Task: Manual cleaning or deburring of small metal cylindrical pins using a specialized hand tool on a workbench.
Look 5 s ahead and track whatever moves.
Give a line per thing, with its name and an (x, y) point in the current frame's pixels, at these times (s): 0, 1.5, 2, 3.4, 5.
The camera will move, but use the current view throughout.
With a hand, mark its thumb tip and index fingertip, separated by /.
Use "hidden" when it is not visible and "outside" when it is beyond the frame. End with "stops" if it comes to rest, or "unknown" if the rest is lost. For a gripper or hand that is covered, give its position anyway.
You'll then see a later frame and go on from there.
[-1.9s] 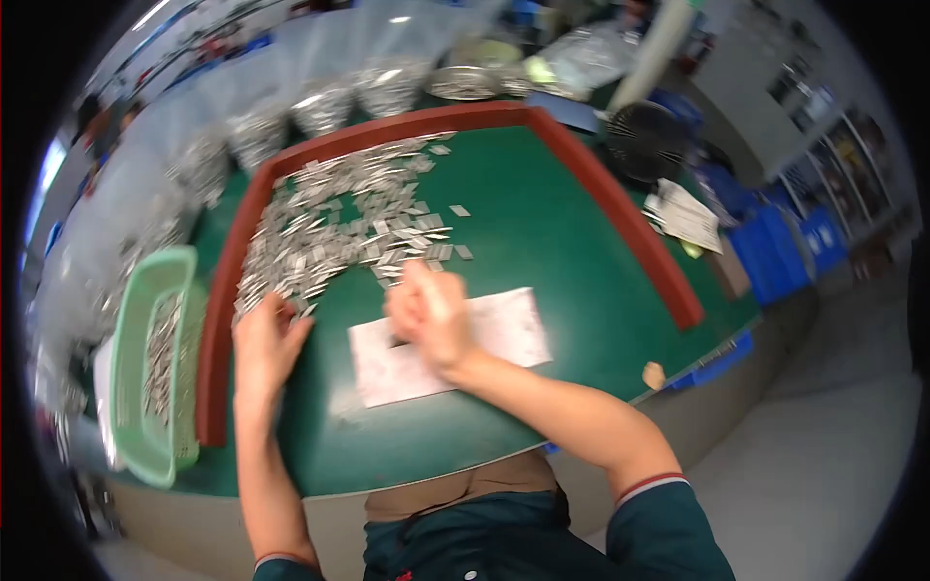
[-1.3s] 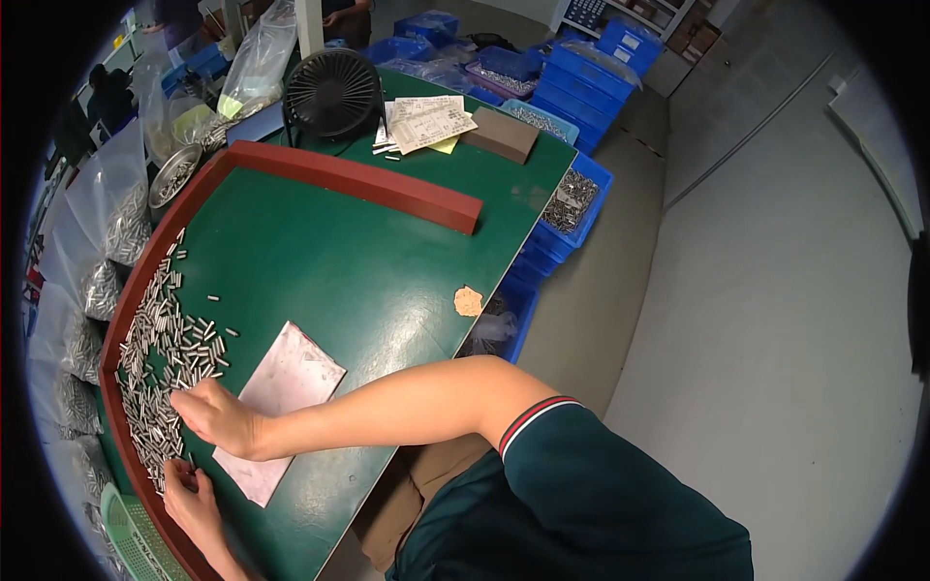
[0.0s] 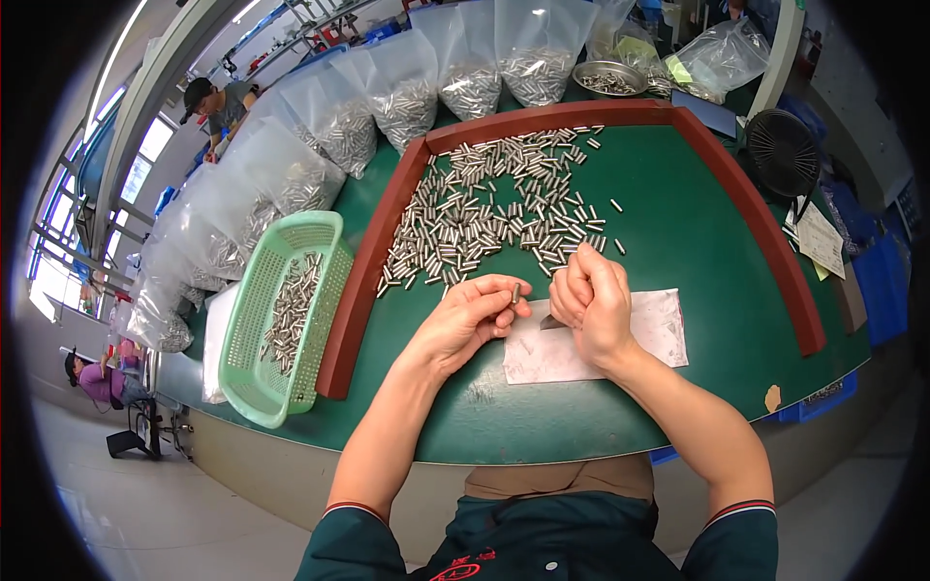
small metal pin: (516, 293) (511, 285) (528, 327) (529, 329) (505, 281)
left hand: (507, 292)/(520, 290) (502, 287)/(511, 281) (524, 334)/(513, 329) (519, 333)/(513, 333) (495, 287)/(500, 282)
right hand: (579, 244)/(589, 297) (583, 243)/(590, 297) (597, 239)/(602, 295) (578, 252)/(585, 307) (591, 239)/(596, 294)

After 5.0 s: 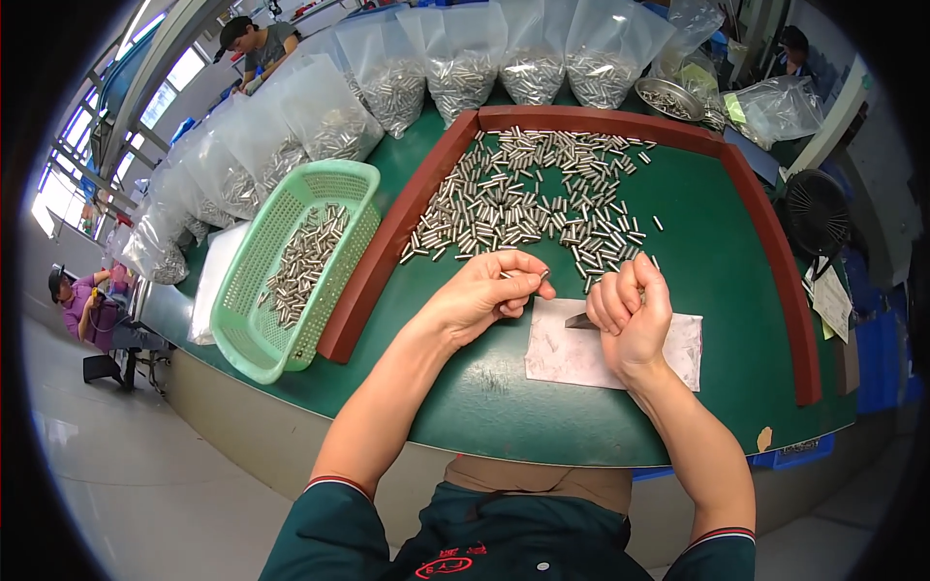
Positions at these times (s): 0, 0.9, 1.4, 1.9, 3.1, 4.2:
small metal pin: (545, 275) (550, 281) (524, 257) hidden hidden hidden
small metal pin: hidden hidden hidden (505, 250) (539, 239) (555, 296)
left hand: (535, 279)/(539, 274) (543, 277)/(548, 282) (516, 246)/(533, 261) (501, 260)/(496, 248) (533, 248)/(537, 243) (552, 286)/(563, 309)

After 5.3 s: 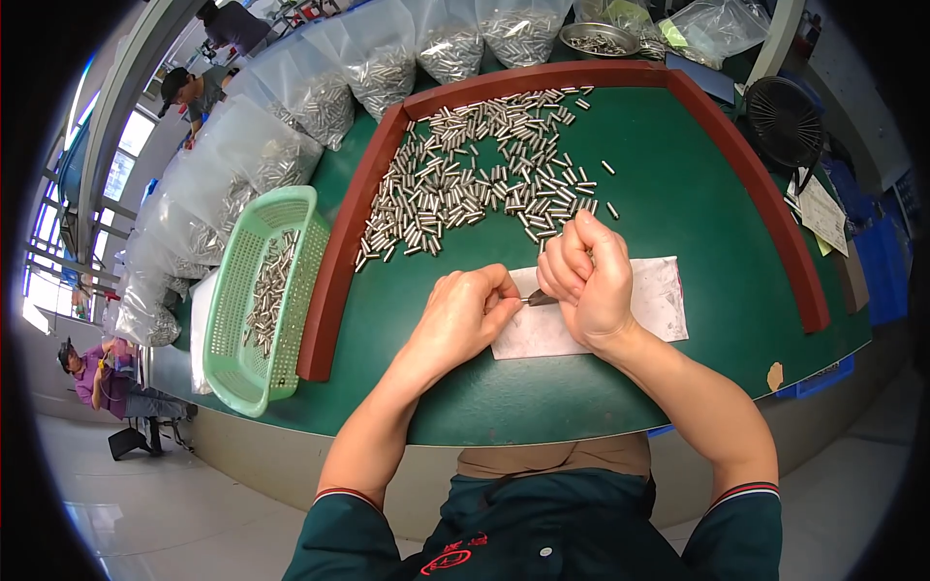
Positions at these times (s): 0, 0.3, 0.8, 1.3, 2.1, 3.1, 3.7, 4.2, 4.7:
small metal pin: (522, 301) (522, 301) (524, 297) (439, 221) hidden hidden hidden hidden hidden
small metal pin: hidden hidden hidden hidden hidden (453, 239) (506, 254) (516, 264) (524, 286)
left hand: (509, 304)/(502, 302) (509, 305)/(501, 305) (509, 301)/(503, 299) (424, 222)/(438, 229) (382, 239)/(378, 231) (441, 250)/(441, 232) (497, 265)/(494, 256) (508, 272)/(507, 264) (513, 293)/(508, 286)
right hand: (582, 209)/(587, 271) (571, 218)/(579, 278) (560, 221)/(569, 276) (582, 203)/(588, 261) unknown

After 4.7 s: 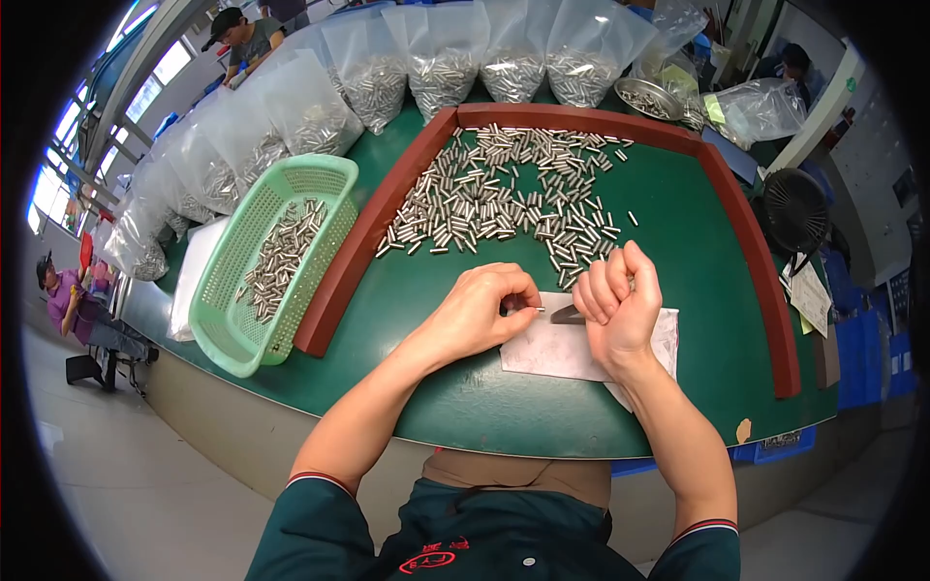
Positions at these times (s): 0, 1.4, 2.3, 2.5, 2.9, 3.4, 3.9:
small metal pin: (539, 309) hidden (535, 318) (537, 282) (530, 279) (547, 299) hidden

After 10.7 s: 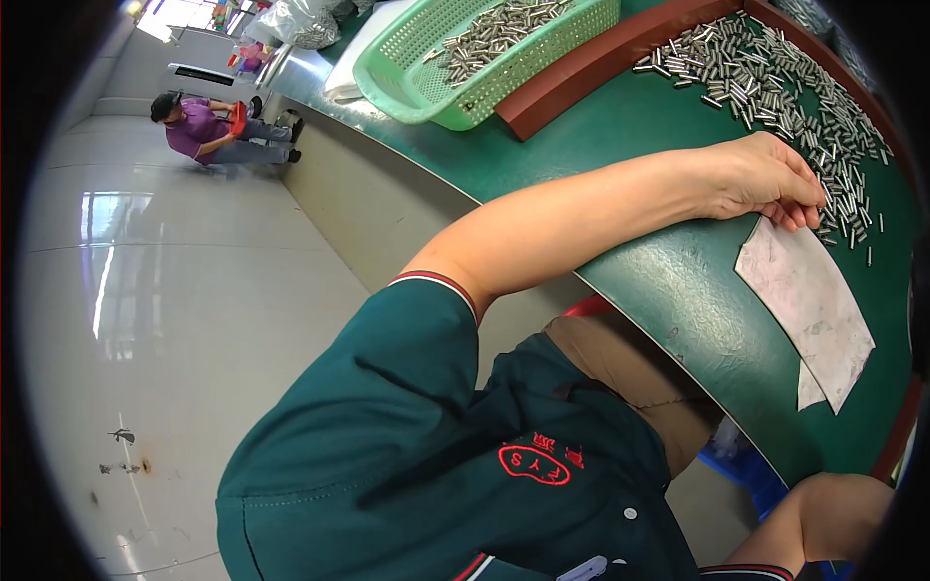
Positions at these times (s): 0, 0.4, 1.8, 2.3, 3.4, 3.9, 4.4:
left hand: (815, 200)/(814, 210) (792, 159)/(797, 175) (805, 229)/(797, 223) (784, 198)/(776, 195) (816, 179)/(826, 175) (821, 172)/(827, 185) (812, 181)/(822, 206)

